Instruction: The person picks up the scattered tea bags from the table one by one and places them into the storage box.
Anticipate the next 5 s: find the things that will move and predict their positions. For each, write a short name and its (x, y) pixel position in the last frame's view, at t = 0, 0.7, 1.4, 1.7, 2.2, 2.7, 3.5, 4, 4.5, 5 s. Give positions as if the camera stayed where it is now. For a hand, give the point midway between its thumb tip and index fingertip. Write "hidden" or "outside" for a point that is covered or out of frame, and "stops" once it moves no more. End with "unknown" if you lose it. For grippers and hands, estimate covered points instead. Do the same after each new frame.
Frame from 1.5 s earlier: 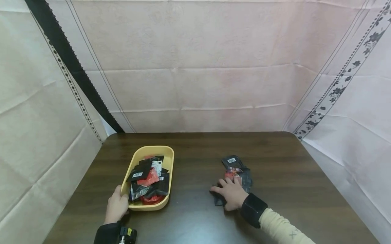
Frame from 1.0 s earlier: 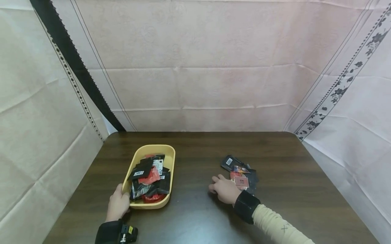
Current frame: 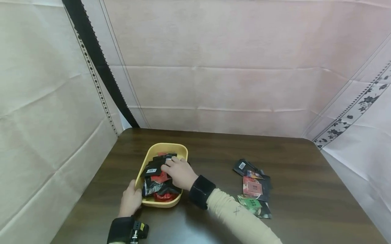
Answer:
tea bag with red label: (255, 187) (255, 187) (255, 187) (250, 187) (248, 185) (247, 183) (181, 166) (158, 169) (162, 172) (163, 172)
right hand: (165, 174) (162, 169) (225, 177) (240, 184) (244, 187) (242, 184) (179, 169) (153, 173) (163, 175) (201, 190)

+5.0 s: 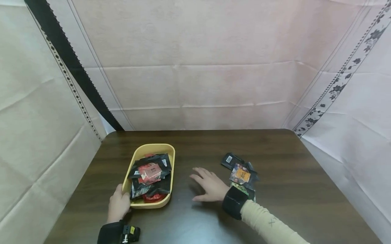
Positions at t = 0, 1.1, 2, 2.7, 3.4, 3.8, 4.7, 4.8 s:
tea bag with orange label: (243, 175) (241, 175) (231, 173) (204, 166) (153, 159) (148, 162) (158, 161) (158, 161)
right hand: (190, 188) (238, 183) (231, 174) (204, 169) (157, 165) (144, 168) (211, 159) (216, 160)

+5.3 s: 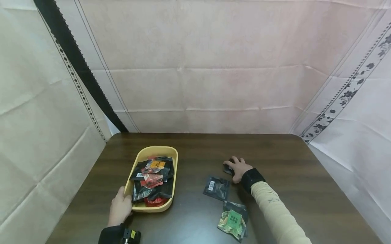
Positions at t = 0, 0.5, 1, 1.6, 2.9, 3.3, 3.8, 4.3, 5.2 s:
black tea bag with barcode: (230, 167) (229, 171) (222, 167) (165, 157) hidden hidden hidden hidden hidden
black tea bag with barcode: (216, 188) (216, 188) (216, 188) (216, 188) (216, 188) (216, 188) (214, 189) (212, 188) (198, 175)
right hand: (229, 170) (228, 173) (223, 168) (177, 157) (181, 160) (203, 175) (205, 184) (210, 189) (194, 167)

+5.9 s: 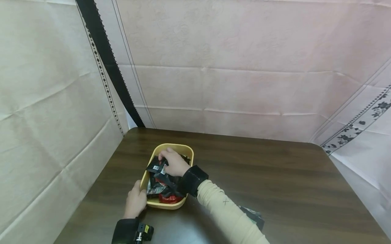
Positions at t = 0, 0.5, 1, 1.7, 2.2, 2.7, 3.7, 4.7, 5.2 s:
tea bag with green label: (252, 218) (252, 218) (252, 218) (253, 227) (249, 213) (202, 180) (159, 167) stops
right hand: (160, 164) (169, 154) (210, 186) (238, 225) (237, 201) (200, 178) (158, 161) (230, 214) (237, 236)

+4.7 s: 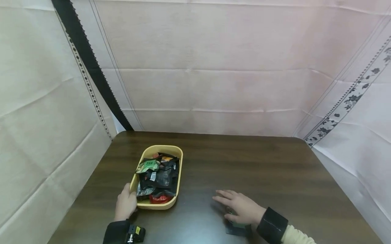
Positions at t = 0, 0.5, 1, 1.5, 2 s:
black tea bag with dark green label: (237, 226) (237, 226) (233, 221) (224, 200) (180, 157)
right hand: (217, 207) (224, 227) (231, 222) (224, 199) (176, 158)

